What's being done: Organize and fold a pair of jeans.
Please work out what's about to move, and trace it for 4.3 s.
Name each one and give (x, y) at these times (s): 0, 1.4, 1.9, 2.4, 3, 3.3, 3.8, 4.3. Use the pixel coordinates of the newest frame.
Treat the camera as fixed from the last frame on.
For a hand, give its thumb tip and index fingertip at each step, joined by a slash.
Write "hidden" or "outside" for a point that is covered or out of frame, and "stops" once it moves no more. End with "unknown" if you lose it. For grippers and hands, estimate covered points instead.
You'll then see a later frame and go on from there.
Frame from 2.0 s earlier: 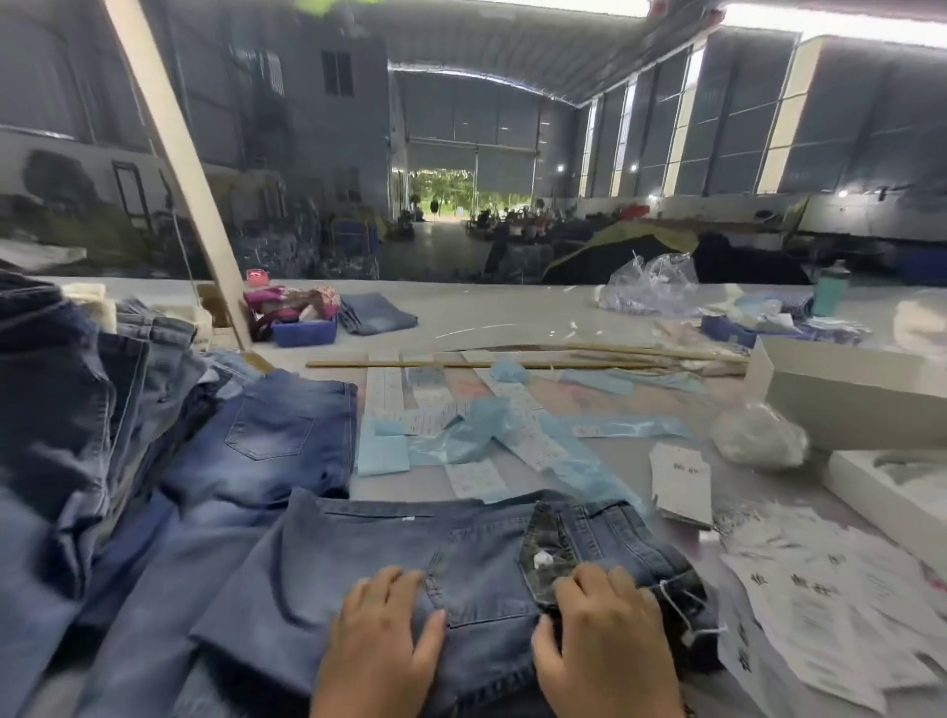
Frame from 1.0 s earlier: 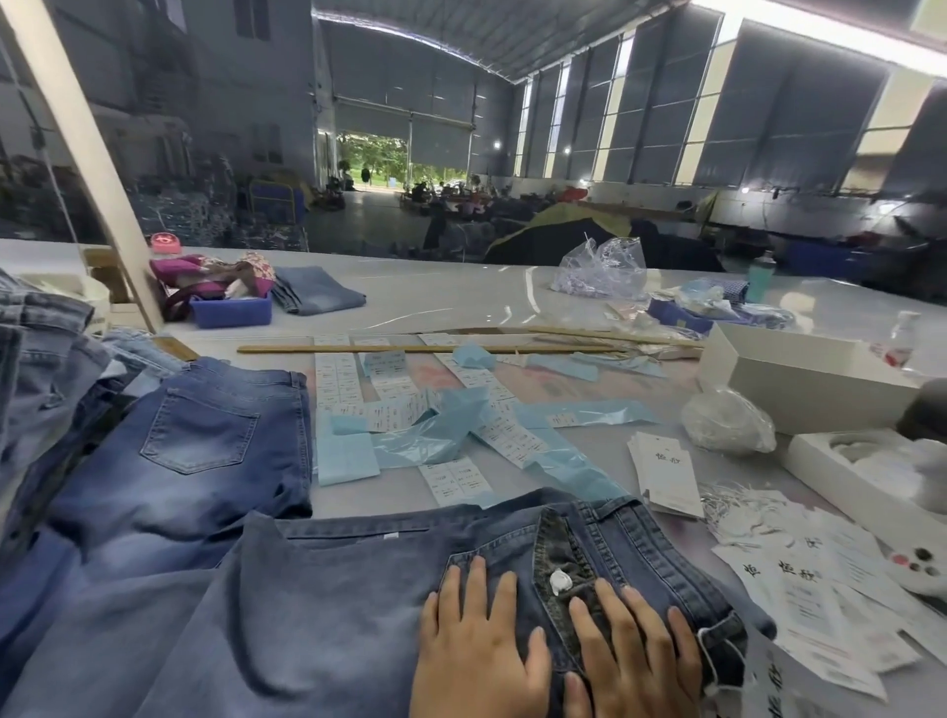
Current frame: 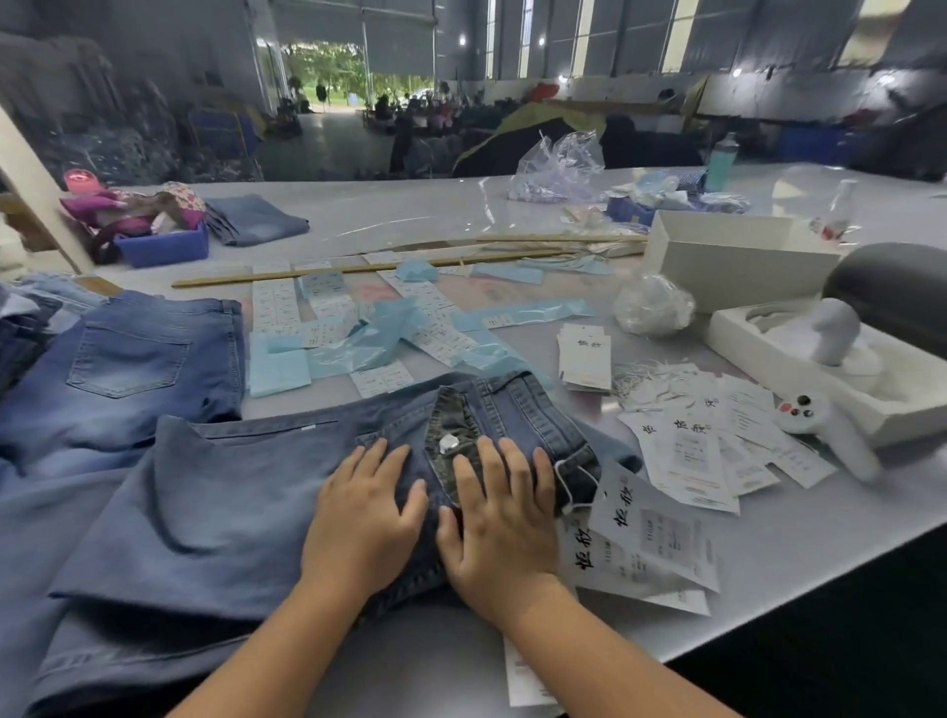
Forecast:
dark blue jeans: (118, 400) (118, 400) (118, 400) (118, 400) (126, 411) (142, 405) (106, 391) (115, 395)
faded blue jeans with paper tags: (303, 511) (313, 500) (333, 492) (391, 460) stops
left hand: (418, 478)/(402, 437) (535, 489)/(545, 481) (405, 487)/(393, 482) (154, 528)/(103, 494) (158, 420)/(141, 428) (172, 394)/(173, 402) (139, 334)/(113, 354) (105, 372)/(109, 395)
right hand: (449, 514)/(467, 470) (571, 467)/(580, 445) (519, 463)/(547, 397) (182, 536)/(205, 474) (167, 403)/(191, 407) (191, 389)/(209, 378) (129, 367)/(111, 368) (133, 374)/(146, 366)

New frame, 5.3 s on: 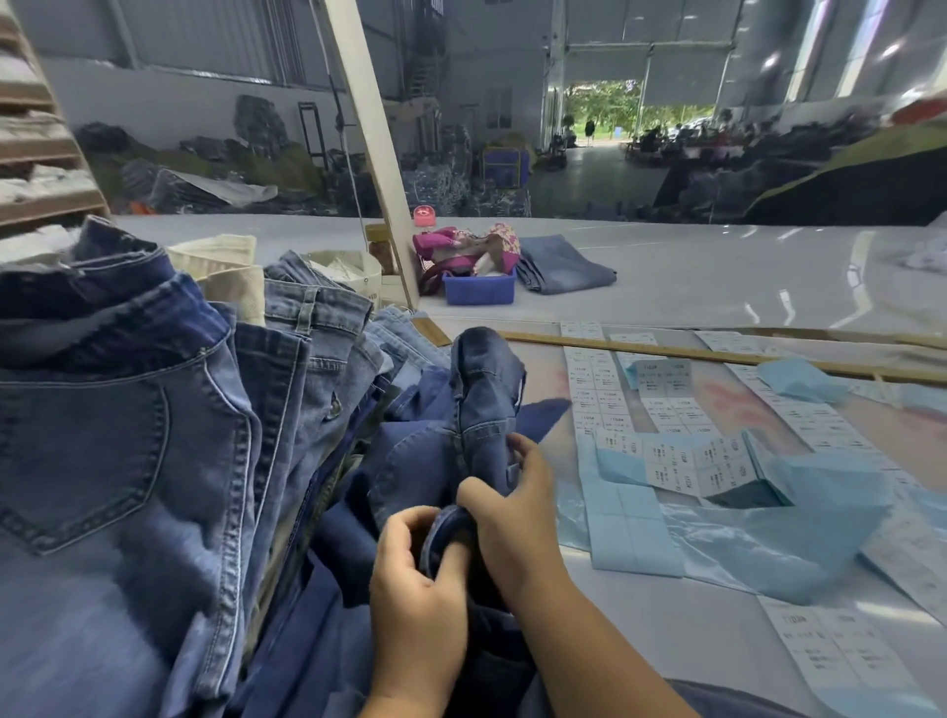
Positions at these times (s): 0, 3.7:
dark blue jeans: (436, 496) outside
left hand: (466, 534)/(456, 520) (409, 669)/(421, 631)
right hand: (463, 493)/(488, 439) outside

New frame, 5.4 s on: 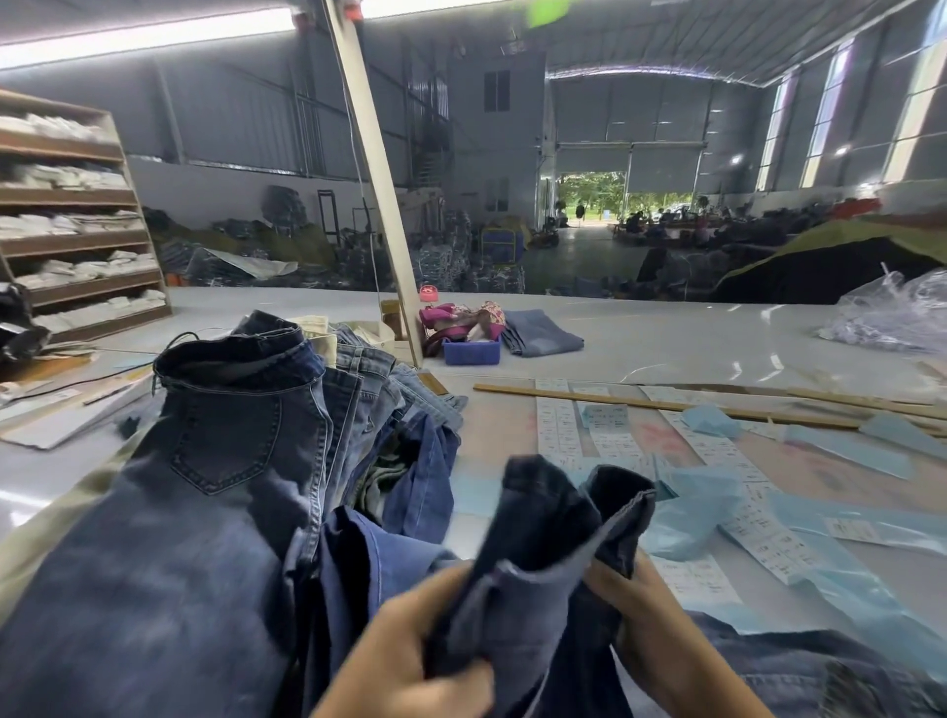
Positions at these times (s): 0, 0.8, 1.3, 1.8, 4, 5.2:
dark blue jeans: (488, 607) (449, 519) (456, 497) (493, 517) outside outside
left hand: (480, 677)/(523, 610) (431, 482)/(431, 484) (414, 443)/(428, 441) (463, 399)/(495, 381) outside/(675, 704) (530, 674)/(505, 588)
right hand: (552, 564)/(542, 524) (489, 528)/(477, 503) (499, 498)/(488, 460) (575, 488)/(575, 427) (679, 713)/(633, 563) (643, 620)/(651, 605)

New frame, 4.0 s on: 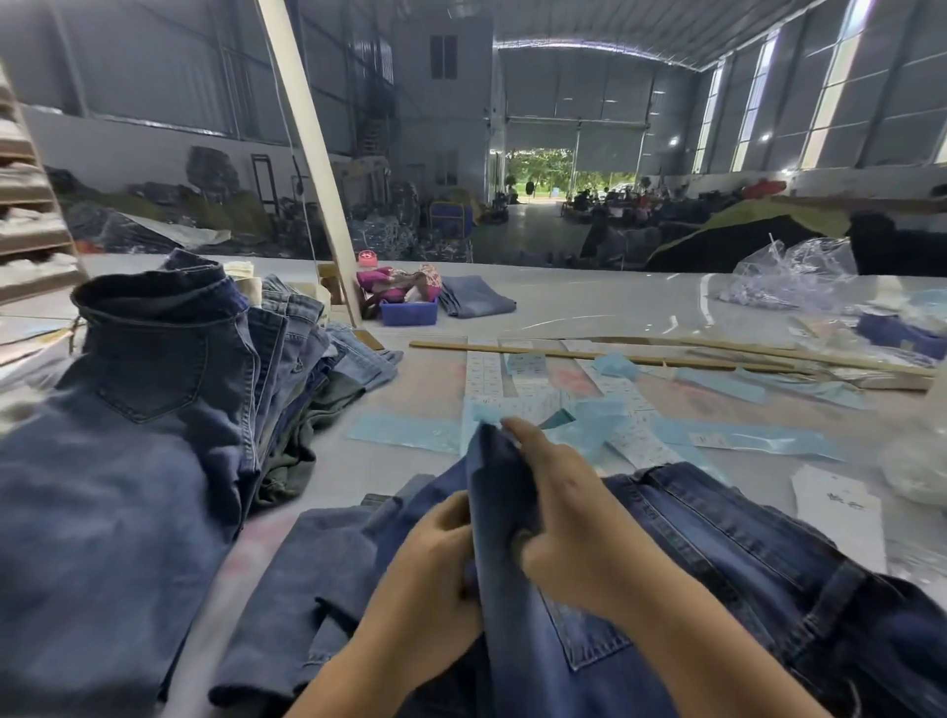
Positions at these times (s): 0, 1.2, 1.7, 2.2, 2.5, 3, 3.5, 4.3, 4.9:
dark blue jeans: (592, 607) (488, 548) (504, 575) (529, 573) (528, 565) (549, 569) (572, 555) (530, 530) (508, 553)
left hand: (492, 568)/(520, 522) (420, 524)/(406, 469) (455, 552)/(418, 474) (631, 661)/(597, 605) (693, 695)/(655, 617) (637, 534)/(651, 515) (584, 436)/(588, 425) (530, 437)/(507, 394) (760, 638)/(714, 512)
right hand: (518, 522)/(494, 427) (514, 484)/(518, 470) (468, 492)/(499, 478) (702, 574)/(742, 532) (791, 578)/(828, 569) (799, 548)/(825, 506) (892, 650)/(857, 534) (828, 533)/(836, 539) (761, 539)/(734, 446)

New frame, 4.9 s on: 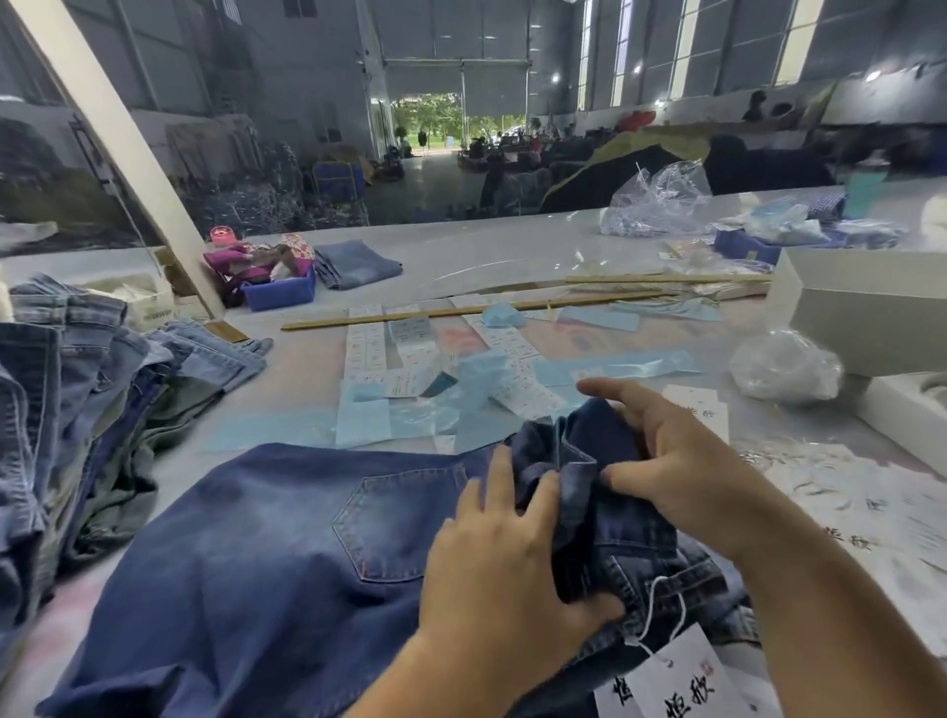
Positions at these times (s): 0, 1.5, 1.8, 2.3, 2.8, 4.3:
dark blue jeans: (340, 563) (339, 554) (286, 558) (351, 593) (356, 597) (438, 579)
left hand: (603, 582)/(557, 463) (485, 470)/(473, 478) (471, 498)/(460, 495) (587, 567)/(544, 544) (613, 651)/(623, 643) (556, 494)/(533, 478)
right hand: (604, 479)/(570, 390) (606, 534)/(634, 457) (552, 460)/(565, 378) (554, 507)/(606, 445) (593, 493)/(614, 504) (548, 673)/(544, 672)

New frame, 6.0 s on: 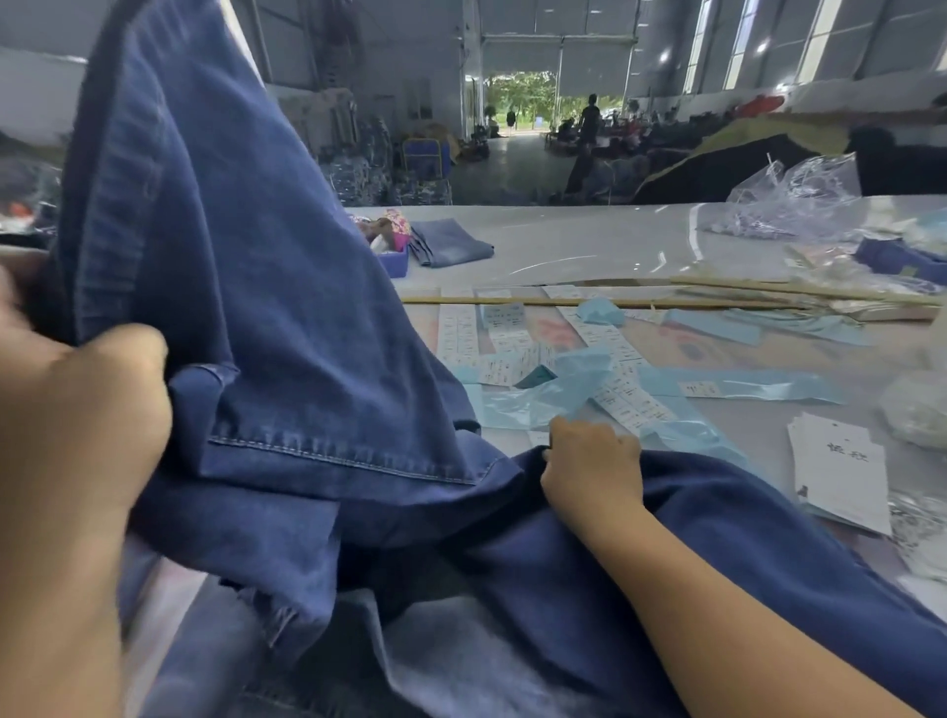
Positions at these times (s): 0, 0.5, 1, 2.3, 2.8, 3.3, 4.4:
dark blue jeans: (400, 474) (343, 487) (336, 460) (465, 489) hidden hidden (477, 571)
right hand: (555, 451)/(555, 437) (368, 549)/(363, 538) (343, 498)/(353, 442) (608, 409)/(624, 408) unknown

